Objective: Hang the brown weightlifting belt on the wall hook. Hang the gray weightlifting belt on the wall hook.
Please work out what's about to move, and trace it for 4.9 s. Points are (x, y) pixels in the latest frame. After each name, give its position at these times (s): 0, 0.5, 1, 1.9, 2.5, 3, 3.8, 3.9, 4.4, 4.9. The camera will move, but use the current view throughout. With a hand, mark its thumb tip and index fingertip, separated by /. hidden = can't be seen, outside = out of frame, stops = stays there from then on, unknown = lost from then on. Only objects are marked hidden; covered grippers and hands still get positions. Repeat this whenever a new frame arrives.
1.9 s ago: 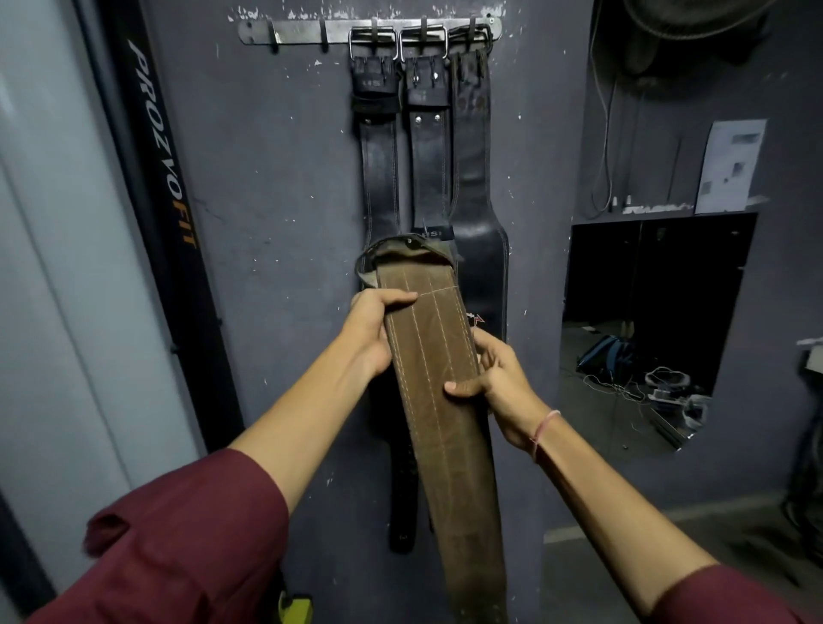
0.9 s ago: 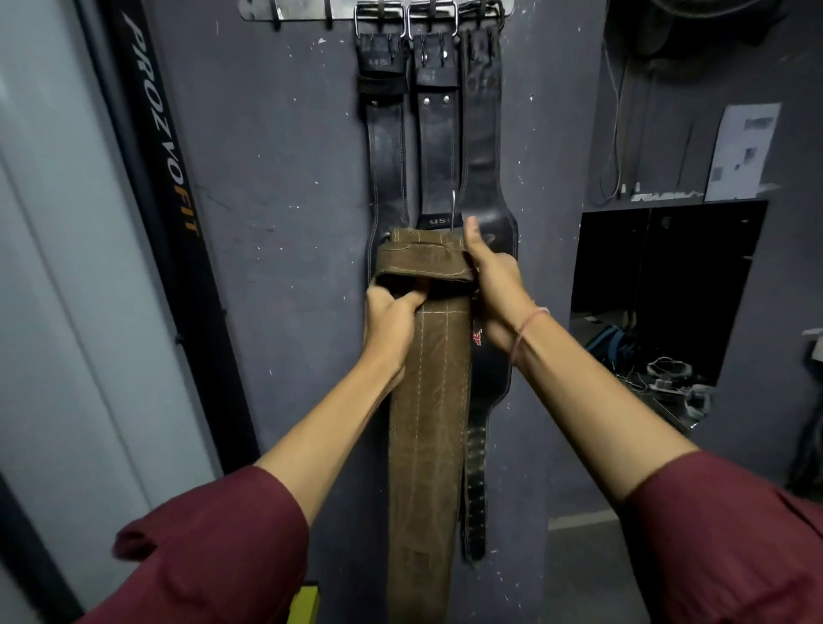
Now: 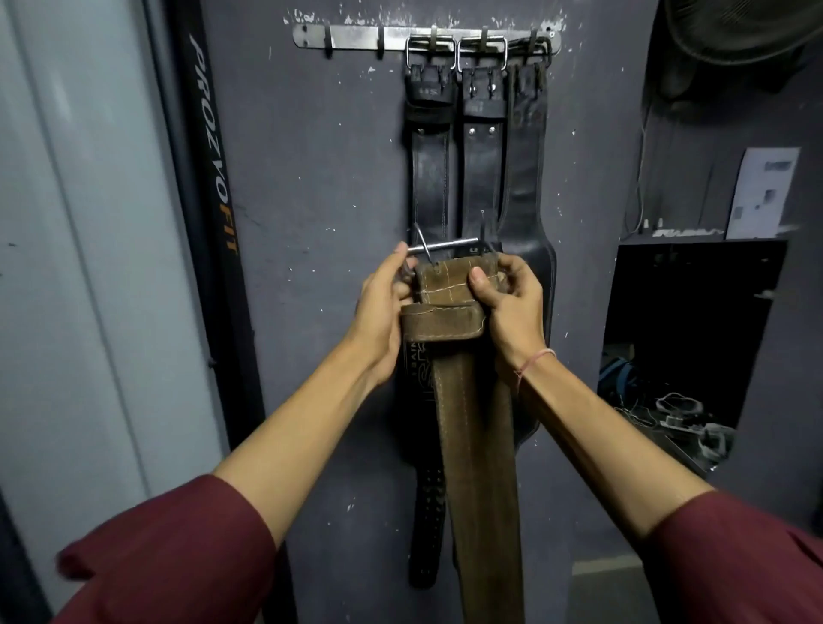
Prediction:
brown leather weightlifting belt: (481, 470) (417, 361) (408, 212) (390, 201) (426, 293) stops
left hand: (416, 254)/(432, 266) (371, 197)/(395, 215) (339, 63)/(355, 92) (343, 49)/(357, 85) (381, 211)/(378, 196) (492, 387)/(499, 381) outside outside outside outside
right hand: (470, 276)/(480, 266) (451, 218)/(443, 218) (420, 79)/(411, 108) (407, 42)/(404, 76) (419, 219)/(429, 199) (508, 390)/(523, 370) outside outside outside outside

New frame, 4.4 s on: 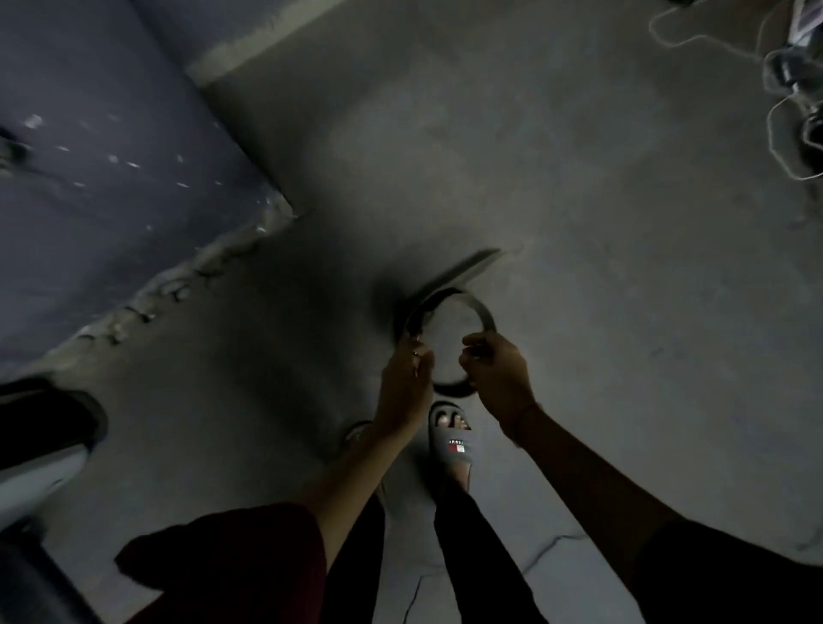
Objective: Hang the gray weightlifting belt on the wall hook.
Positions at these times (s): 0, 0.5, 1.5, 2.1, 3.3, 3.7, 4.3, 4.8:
left hand: (427, 350)/(430, 349) (433, 336)/(434, 336) (422, 294)/(407, 274) unknown
right hand: (465, 359)/(463, 344) (457, 317)/(459, 291) (448, 273)/(453, 275) unknown

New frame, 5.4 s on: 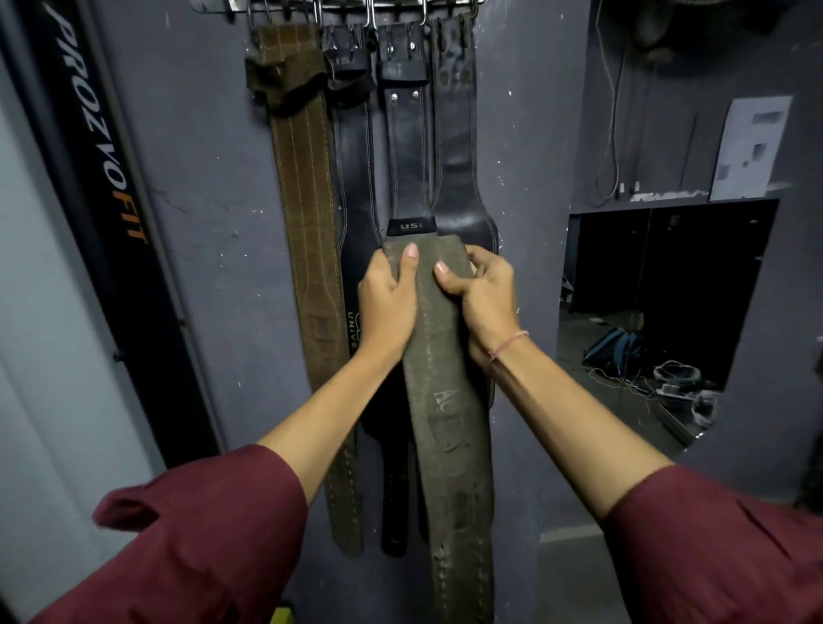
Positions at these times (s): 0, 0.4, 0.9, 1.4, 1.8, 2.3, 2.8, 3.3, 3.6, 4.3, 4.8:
gray-green weightlifting belt: (444, 380) (457, 352) (453, 383) (443, 406) (445, 423) (455, 417) (435, 414) (431, 424) (427, 422) (356, 327) (270, 209)
left hand: (412, 247)/(413, 261) (461, 393)/(453, 380) (427, 279)/(412, 277) (404, 260)/(440, 293) (418, 277)/(431, 276) (419, 230)/(417, 236) (431, 245)/(430, 235) (366, 207)/(411, 239) (359, 210)/(394, 230) (264, 125)/(293, 141) outside/(197, 12)
right hand: (436, 272)/(440, 262) (460, 246)/(461, 235) (450, 323)/(449, 303) (450, 316)/(456, 283) (447, 324)/(445, 284) (443, 329)/(442, 311) (446, 278)/(439, 280) (430, 264)/(436, 256) (452, 212)/(442, 251) (357, 131)/(345, 150) outside/(261, 23)

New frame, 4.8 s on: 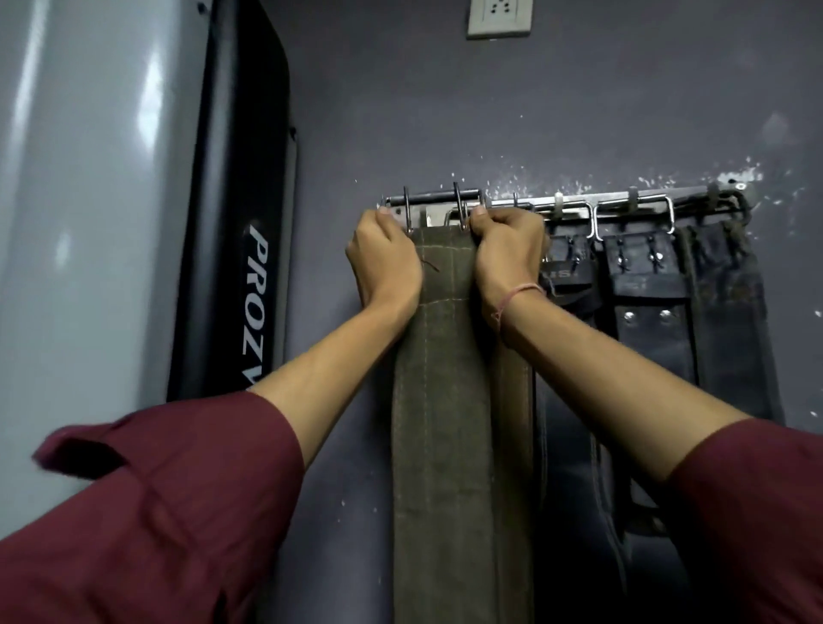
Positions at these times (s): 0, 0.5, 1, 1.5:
gray-green weightlifting belt: (444, 476) (419, 430) (427, 501) (427, 501)
left hand: (373, 211)/(396, 227) (375, 225)/(389, 245) (395, 268)/(393, 278) (517, 454)/(504, 418)
right hand: (473, 207)/(467, 235) (455, 218)/(450, 224) (473, 262)/(479, 246) (624, 446)/(631, 408)

